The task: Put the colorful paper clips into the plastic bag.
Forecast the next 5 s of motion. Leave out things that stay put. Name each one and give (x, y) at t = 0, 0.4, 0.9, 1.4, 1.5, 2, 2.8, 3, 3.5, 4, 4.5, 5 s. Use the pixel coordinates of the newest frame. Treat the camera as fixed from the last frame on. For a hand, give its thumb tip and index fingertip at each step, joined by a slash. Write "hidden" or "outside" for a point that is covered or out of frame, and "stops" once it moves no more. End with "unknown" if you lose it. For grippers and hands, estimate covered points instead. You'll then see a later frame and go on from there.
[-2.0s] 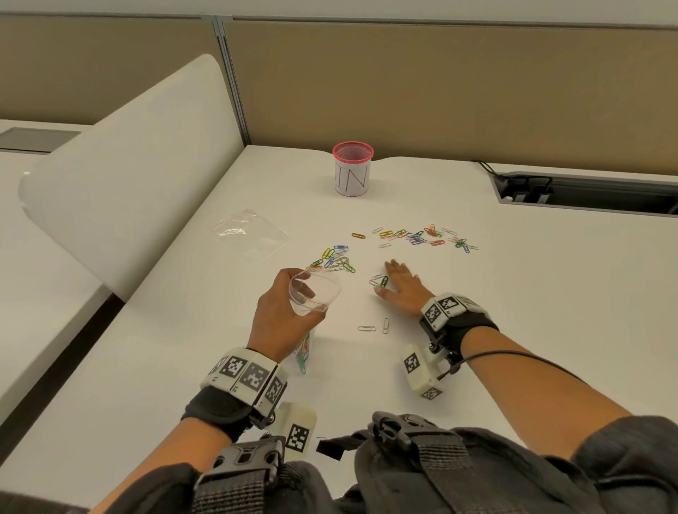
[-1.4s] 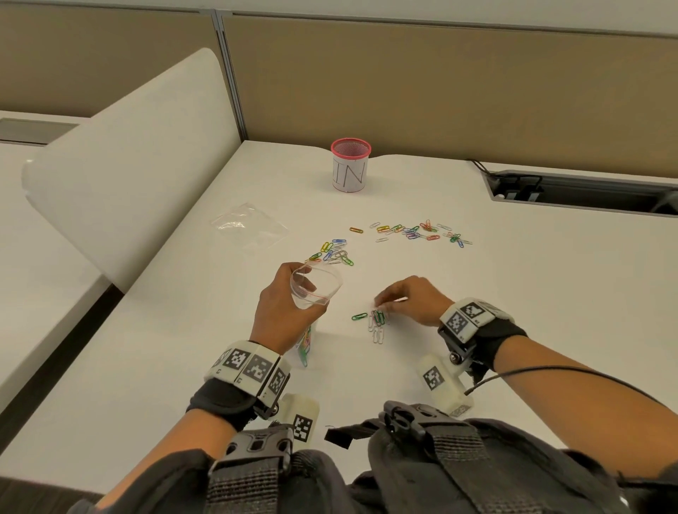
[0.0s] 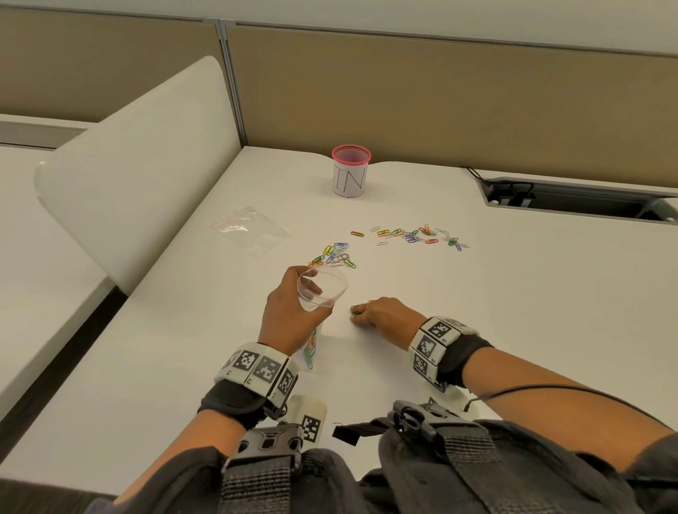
clear zip plastic bag: (318, 314) (318, 315) (323, 314) (315, 311) (311, 307) (306, 297) (302, 294) (304, 293) (300, 290) (298, 291) (303, 293) (306, 304)
bunch of colorful paper clips: (387, 245) (387, 245) (387, 245) (387, 245) (387, 245) (387, 245) (379, 236) (374, 242) (356, 242) (329, 248) (359, 263) (353, 283)
left hand: (332, 301)/(315, 272) (332, 302)/(315, 274) (342, 302)/(324, 270) (331, 300)/(316, 271) (325, 297)/(310, 268) (320, 287)/(302, 260) (316, 283)/(299, 257) (317, 284)/(300, 256) (312, 281)/(295, 254) (311, 282)/(293, 255) (316, 281)/(295, 255) (318, 290)/(300, 263)
right hand: (362, 319)/(352, 312) (376, 311)/(369, 309) (339, 274)/(330, 267) (369, 247)/(363, 241) (408, 253)/(404, 248) (428, 249)/(454, 233) (404, 237)/(417, 222) (421, 233)/(442, 225) (354, 239)/(363, 226) (314, 251)/(320, 232) (328, 286)/(314, 279) (351, 291)/(351, 260)

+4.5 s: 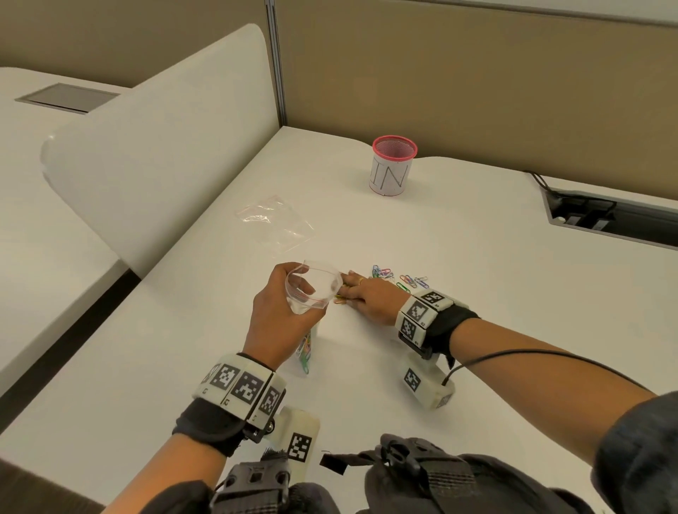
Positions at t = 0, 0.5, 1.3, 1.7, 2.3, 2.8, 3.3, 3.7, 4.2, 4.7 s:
clear zip plastic bag: (310, 313) (311, 328) (300, 344) (311, 349) (306, 355) stops
bunch of colorful paper clips: (381, 285) (372, 302) (376, 323) (371, 348) (371, 348) (376, 329) (369, 328) (379, 337) (375, 350) (375, 350)
left hand: (327, 301)/(308, 268) (328, 314)/(310, 280) (317, 329)/(301, 293) (331, 338)/(314, 292) (333, 342)/(318, 297) (325, 338)/(309, 292) (322, 338)/(305, 294) (323, 339)/(308, 295) (332, 339)/(315, 297) (325, 338)/(308, 293)
right hand: (345, 299)/(332, 287) (370, 310)/(376, 271) (400, 324)/(397, 314) (357, 300)/(359, 281) (313, 320)/(305, 303) (380, 344)/(391, 304) (385, 335)/(374, 321) (394, 325)/(392, 315) (319, 322)/(312, 303) (363, 283)/(359, 279)

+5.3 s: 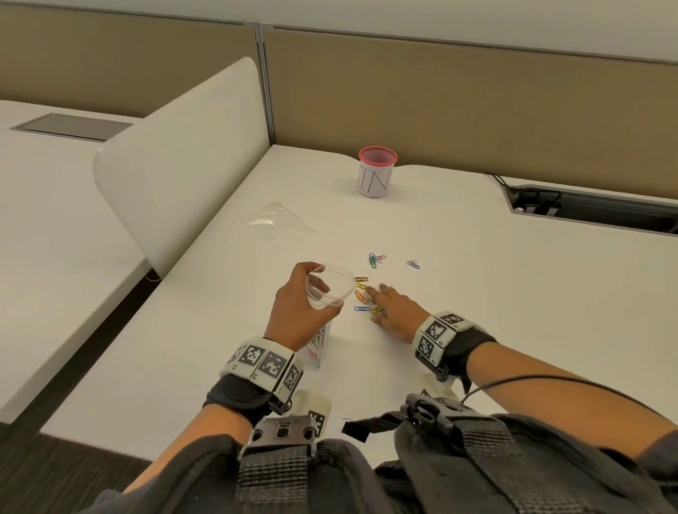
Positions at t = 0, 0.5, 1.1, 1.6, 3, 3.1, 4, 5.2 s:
bunch of colorful paper clips: (371, 303) (378, 310) (362, 241) (326, 284) (322, 335) stops
right hand: (370, 313)/(370, 286) (388, 307)/(375, 301) (365, 253)/(362, 243) (333, 289)/(322, 277) (380, 317)/(367, 315) (385, 315)/(377, 320) (332, 273)/(327, 268) (383, 311)/(391, 297)

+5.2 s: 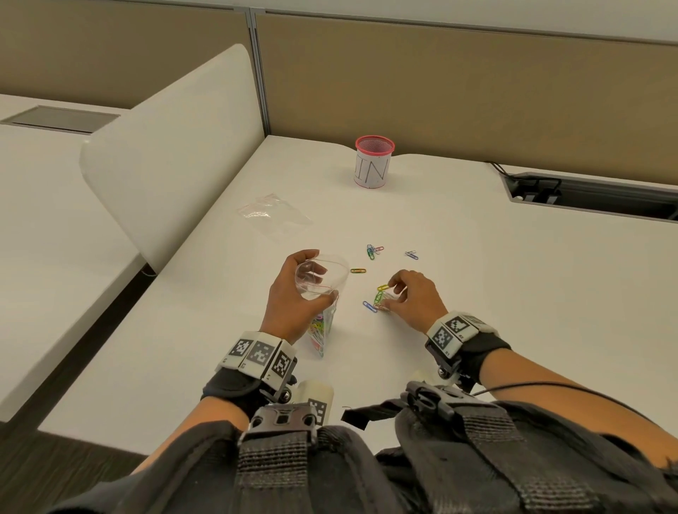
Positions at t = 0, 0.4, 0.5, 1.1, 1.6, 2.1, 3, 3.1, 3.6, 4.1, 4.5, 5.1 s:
clear zip plastic bag: (322, 305) (322, 304) (323, 304) (322, 304) (326, 304) (325, 302) (310, 291) (308, 291) (309, 291) (314, 299) (319, 310) (320, 315)
bunch of colorful paper clips: (319, 329) (320, 328) (320, 328) (319, 328) (321, 328) (320, 326) (310, 314) (308, 313) (309, 314) (312, 324) (317, 334) (317, 337)
blue paper clip: (370, 306) (370, 306) (365, 306) (376, 331) stops
left hand: (338, 292)/(320, 254) (336, 293)/(320, 254) (337, 293)/(321, 254) (336, 294)/(320, 254) (342, 294)/(324, 253) (338, 292)/(322, 251) (320, 281)/(300, 244) (317, 281)/(298, 244) (317, 281)/(300, 245) (326, 288)/(308, 251) (330, 299)/(315, 258) (332, 298)/(313, 260)
right hand: (382, 302)/(389, 288) (367, 312)/(364, 285) (376, 308)/(361, 292) (389, 306)/(384, 301) (347, 248)/(341, 242) (387, 232)/(384, 232) (360, 254)/(387, 235) (368, 244)/(398, 230) (347, 274)/(355, 246) (374, 284)/(359, 281) (387, 288)/(383, 285) (325, 277)/(314, 264)

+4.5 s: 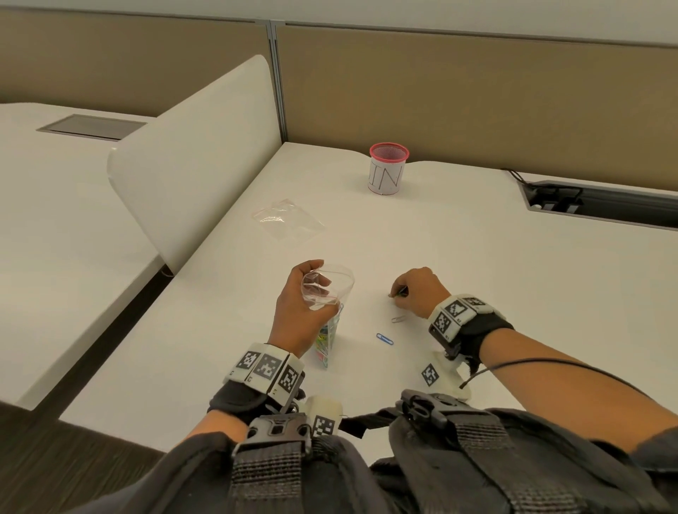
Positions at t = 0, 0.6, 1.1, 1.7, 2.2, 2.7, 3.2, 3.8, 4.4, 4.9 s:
blue paper clip: (385, 339) (385, 339) (385, 339) (388, 335) (388, 334) (381, 335) (379, 339) (385, 298) hidden hidden
silver paper clip: (398, 319) (398, 319) (398, 319) (398, 319) (398, 319) (398, 319) (398, 319) (398, 319) (398, 319) (398, 343)
right hand: (397, 295)/(394, 292) (333, 282)/(323, 269) (400, 311)/(401, 298) (400, 327)/(389, 326) (416, 330)/(416, 324) (387, 327)/(380, 325) (383, 336)/(379, 333) (387, 303)/(383, 301) (374, 269)/(373, 264) (395, 343)/(401, 339)

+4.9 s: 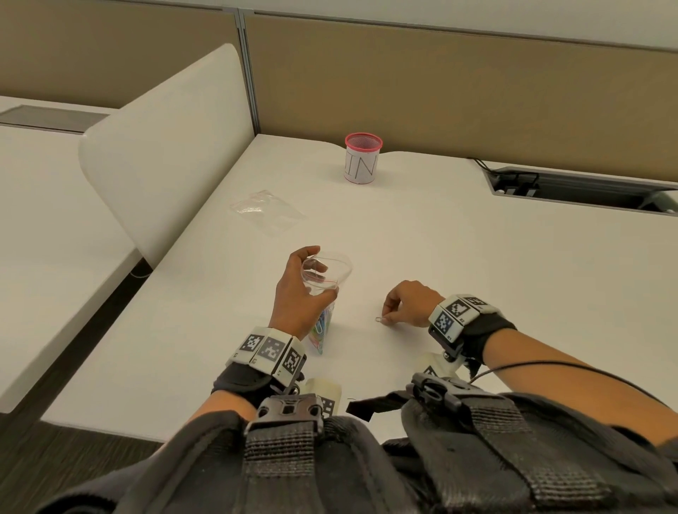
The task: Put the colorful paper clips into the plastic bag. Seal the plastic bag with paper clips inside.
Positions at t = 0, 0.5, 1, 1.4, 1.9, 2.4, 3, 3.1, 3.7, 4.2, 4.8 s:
clear zip plastic bag: (322, 302) (322, 302) (329, 299) (331, 282) (352, 288) (374, 286) (376, 258) (384, 245) (377, 229) (370, 239) (372, 279)
bunch of colorful paper clips: (317, 331) (318, 331) (326, 326) (329, 313) (349, 308) (370, 304) (363, 282) (373, 269) (372, 252) (369, 263) (369, 296)
left hand: (334, 289)/(320, 250) (333, 289)/(319, 249) (338, 286)/(326, 244) (353, 275)/(318, 228) (341, 265)/(337, 250) (356, 262)/(359, 255) (368, 213)/(367, 222) (369, 198)/(369, 205) (378, 271)/(375, 252) (369, 265)/(369, 251) (356, 245)/(360, 244)
right hand: (381, 320)/(385, 317) (385, 320)/(387, 316) (334, 252)/(333, 249) (340, 268)/(340, 266) (382, 258)/(384, 259) (407, 262)/(411, 262) (391, 284)/(390, 251) (379, 290)/(378, 256) (379, 267)/(371, 253) (377, 257)/(374, 250) (384, 252)/(381, 244)

